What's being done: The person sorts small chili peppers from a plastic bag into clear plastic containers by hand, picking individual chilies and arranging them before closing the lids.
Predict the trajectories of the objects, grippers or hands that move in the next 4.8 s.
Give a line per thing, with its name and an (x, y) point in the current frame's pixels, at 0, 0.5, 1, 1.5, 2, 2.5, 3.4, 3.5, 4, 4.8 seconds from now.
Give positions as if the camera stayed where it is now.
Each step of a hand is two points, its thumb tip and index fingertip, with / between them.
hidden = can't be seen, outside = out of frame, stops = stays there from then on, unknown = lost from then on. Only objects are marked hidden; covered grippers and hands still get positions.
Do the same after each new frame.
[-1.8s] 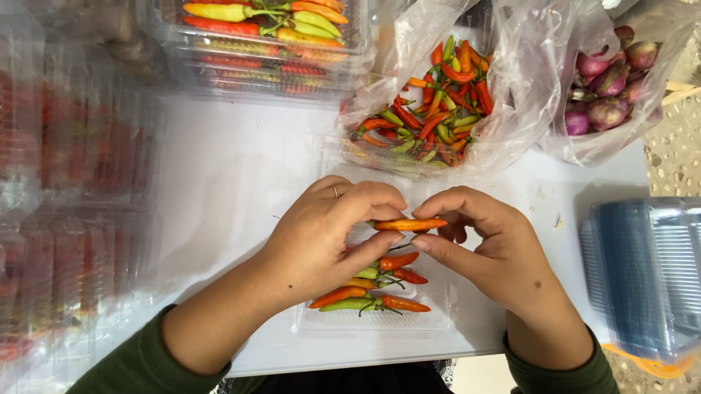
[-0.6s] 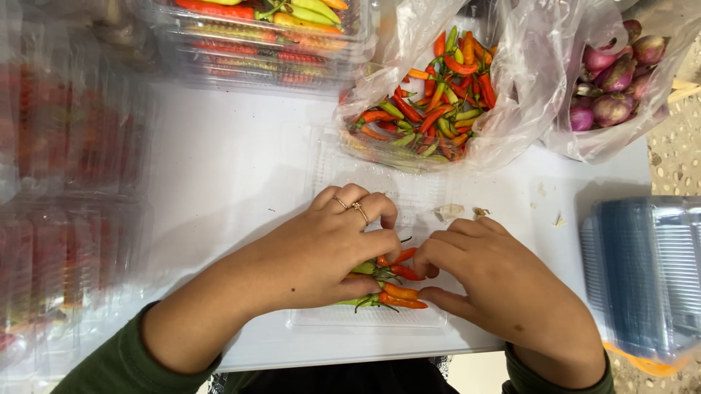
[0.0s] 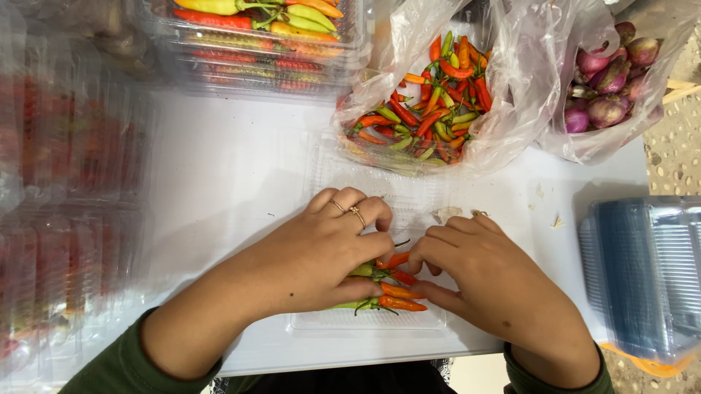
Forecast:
small yellow-green chili pepper: hidden hidden hidden hidden hidden (444, 228) (424, 248) (422, 250) (413, 260) (405, 266)
left hand: (375, 291)/(373, 258) (364, 274)/(362, 255) (356, 278)/(360, 255) (354, 268)/(362, 252) (364, 237)/(376, 235) (365, 243)/(380, 240) (369, 274)/(369, 262) (367, 275)/(369, 265) stops
right hand: (408, 289)/(419, 279) (406, 281)/(414, 270) (407, 272)/(411, 262) (399, 273)/(408, 265) (473, 122)/(449, 111) (476, 210)/(465, 195) (400, 283)/(400, 279) (400, 284)/(401, 279) (420, 267)/(421, 258) (397, 274)/(402, 266)

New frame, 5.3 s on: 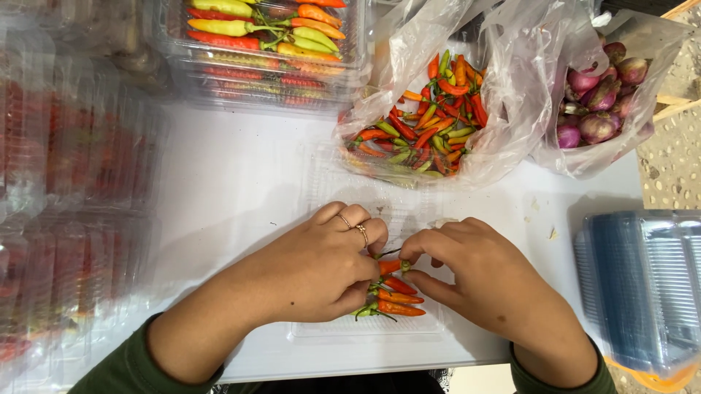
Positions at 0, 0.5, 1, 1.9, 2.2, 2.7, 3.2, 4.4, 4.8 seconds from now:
small yellow-green chili pepper: (406, 265) (395, 271) (385, 282) (388, 279) (411, 276) (430, 277) (407, 280) (400, 288) (400, 288)
left hand: (369, 292)/(360, 286) (367, 292)/(352, 290) (367, 287)/(352, 286) (375, 299)/(365, 277) (380, 291)/(358, 281) (375, 289)/(357, 284) (365, 287)/(355, 280) (362, 236)/(355, 228) (328, 184)/(301, 126)
right hand: (408, 278)/(408, 262) (395, 278)/(390, 267) (390, 290)/(398, 282) (397, 289)/(407, 282) (414, 284)/(416, 270) (424, 286)/(433, 278) (419, 288)/(417, 279) (428, 245)/(426, 237) (439, 226)/(457, 193)

